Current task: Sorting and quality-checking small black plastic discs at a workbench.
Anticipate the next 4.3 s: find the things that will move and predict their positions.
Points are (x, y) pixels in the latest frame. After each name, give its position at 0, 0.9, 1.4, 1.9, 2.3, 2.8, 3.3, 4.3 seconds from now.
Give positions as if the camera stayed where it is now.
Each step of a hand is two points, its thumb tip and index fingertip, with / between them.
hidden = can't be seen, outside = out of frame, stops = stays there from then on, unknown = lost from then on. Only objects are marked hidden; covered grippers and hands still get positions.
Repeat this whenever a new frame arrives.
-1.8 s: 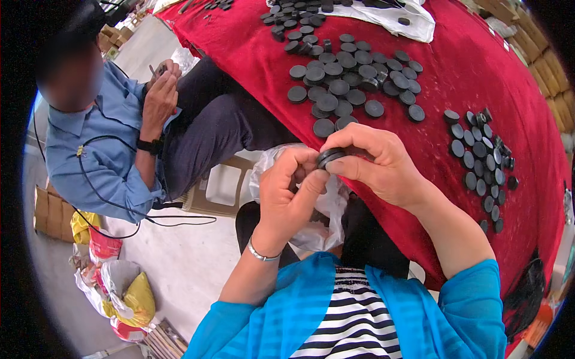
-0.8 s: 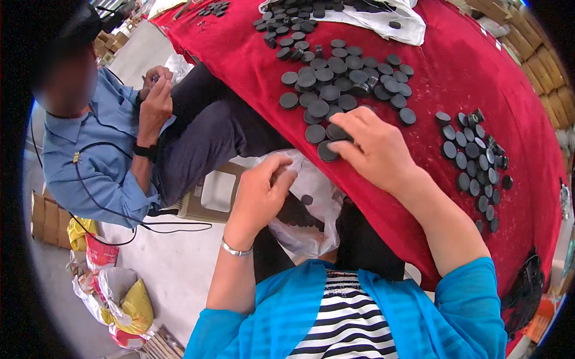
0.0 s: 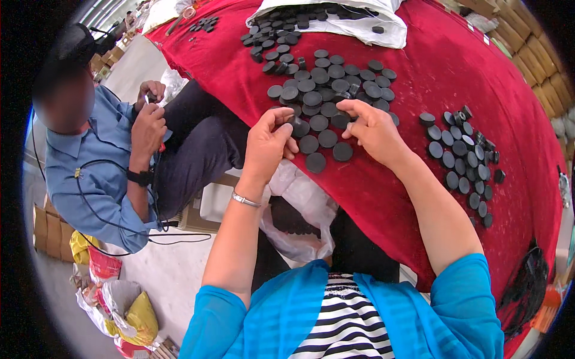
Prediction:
black plastic disc: (342, 152) (342, 152) (342, 166) (338, 180) stops
black plastic disc: (298, 127) (309, 146) hidden hidden hidden hidden hidden hidden
bunch of black plastic discs: hidden hidden hidden hidden hidden hidden (316, 90) (345, 146)
left hand: (289, 126)/(292, 113) (298, 152)/(300, 139) (299, 151)/(297, 147) (266, 96)/(266, 93) (285, 90)/(276, 85) (284, 91)/(273, 87) (281, 89)/(273, 86) (278, 91)/(271, 88)
right hand: (350, 125)/(340, 107) (348, 136)/(338, 130) (337, 143)/(328, 137) (337, 133)/(332, 123) (355, 117)/(355, 97) (340, 155)/(324, 140) (300, 101)/(305, 80) (361, 118)/(354, 98)

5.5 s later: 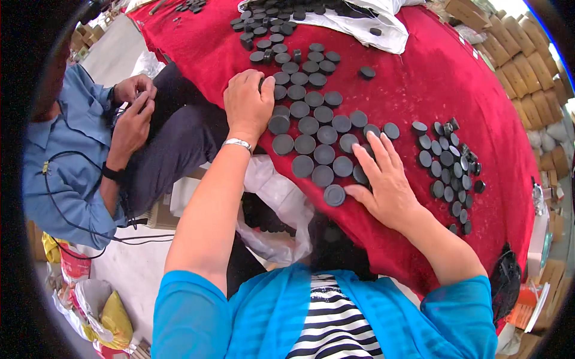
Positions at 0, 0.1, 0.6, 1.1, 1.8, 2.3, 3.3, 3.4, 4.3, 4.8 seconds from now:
bunch of black plastic discs: (343, 157) (342, 157) (310, 169) hidden hidden hidden hidden hidden hidden hidden
bunch of black plastic discs: hidden hidden hidden (308, 101) (308, 101) (300, 124) hidden hidden hidden hidden
left hand: (270, 79)/(262, 78) (271, 79)/(262, 77) (272, 75)/(263, 73) (271, 78)/(262, 77) (271, 79)/(262, 76) (273, 84)/(261, 77) (276, 86)/(266, 70) (272, 86)/(266, 71) (265, 84)/(270, 70) (267, 82)/(271, 69)
right hand: (350, 193)/(358, 149) (345, 184)/(351, 143) (312, 175)/(314, 148) (356, 138)/(365, 108) (306, 170)/(300, 148) (300, 123)/(306, 96) (303, 54)/(307, 44) (293, 65)/(296, 54) (296, 191)/(285, 161) (359, 78)/(356, 66)

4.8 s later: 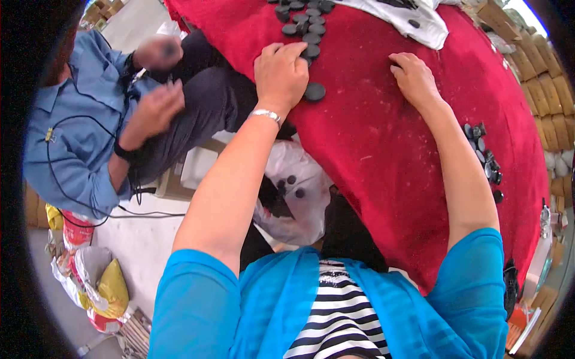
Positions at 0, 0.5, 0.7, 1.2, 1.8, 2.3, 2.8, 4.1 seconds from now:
white woven collection sack: (292, 193) (292, 193) (292, 193) (292, 193) (292, 193) (280, 194) (277, 191) (283, 194)
black plastic disc: (397, 66) (328, 113) hidden hidden hidden hidden hidden hidden
left hand: (301, 58)/(306, 46) (316, 64)/(311, 47) (311, 83)/(316, 63) (336, 94)/(333, 67) (285, 188)/(283, 181) (324, 182)/(325, 177) (328, 177)/(330, 172) (284, 230)/(280, 226)
right hand: (395, 68)/(393, 56) (338, 116)/(328, 104) (325, 163)/(312, 145) (314, 198)/(303, 187) (318, 173)/(308, 166) (339, 158)/(325, 155) (338, 160)/(328, 150) (327, 146)/(317, 143)

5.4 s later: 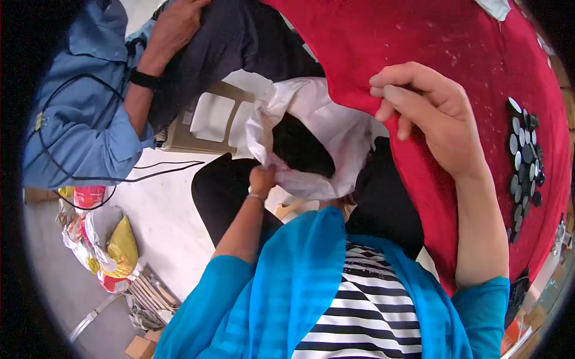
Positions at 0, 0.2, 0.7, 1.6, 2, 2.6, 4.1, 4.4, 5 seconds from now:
black plastic disc: hidden hidden hidden hidden hidden hidden (456, 64) (497, 68) hidden
left hand: (274, 165)/(272, 173) (273, 160)/(273, 169) (260, 173)/(248, 166) (283, 96)/(287, 96) outside outside (457, 51)/(459, 51) (504, 60)/(501, 62) outside
right hand: (396, 92)/(378, 85) (391, 91)/(374, 84) (390, 95)/(374, 89) (376, 114)/(364, 106) (374, 116)/(361, 106) (374, 107)/(362, 104) (367, 103)/(355, 99) (355, 102)/(346, 90) (366, 107)/(354, 101)

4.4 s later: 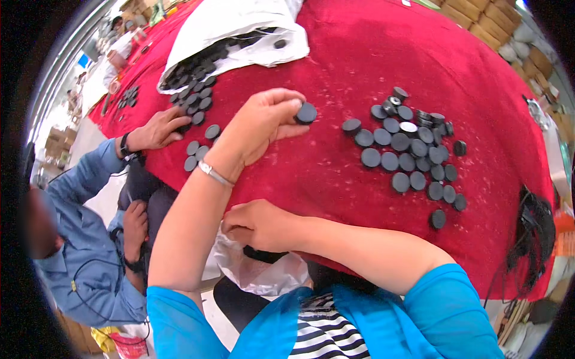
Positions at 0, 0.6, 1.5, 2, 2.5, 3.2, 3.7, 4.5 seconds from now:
black plastic disc: hidden hidden (206, 152) (210, 145) (203, 155) (186, 152) (186, 152) hidden
black plastic disc: hidden hidden (227, 154) (227, 154) (227, 154) (235, 146) (222, 142) (245, 160)
black plastic disc: hidden hidden (214, 133) (214, 133) (214, 133) (214, 133) (214, 133) (225, 127)
left hand: (301, 102)/(309, 99) (203, 134)/(203, 130) (205, 157)/(200, 142) (218, 154)/(216, 137) (194, 154)/(198, 145) (240, 153)/(235, 134) (231, 152)/(223, 135) (228, 137)/(225, 118)

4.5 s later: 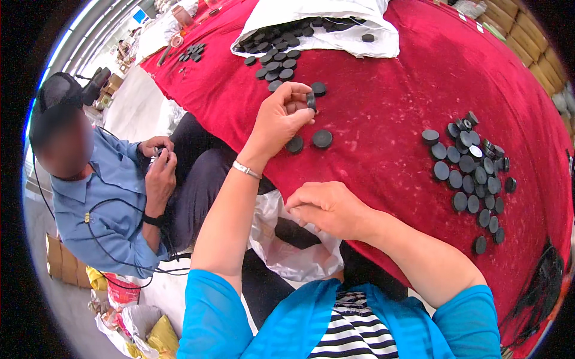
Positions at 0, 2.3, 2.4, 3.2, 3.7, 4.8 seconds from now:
heap of black plastic discs: hidden (305, 32) (299, 36) (285, 65) (301, 83) (291, 74)
left hand: (311, 112)/(312, 93) (268, 118)/(250, 104) (268, 119)/(250, 104) (267, 120)/(246, 99) stops
right hand: (298, 210)/(291, 209) (311, 37)/(310, 26) (303, 27)/(304, 15) (259, 57)/(265, 56) (325, 36)/(331, 29) (294, 56)/(297, 52)

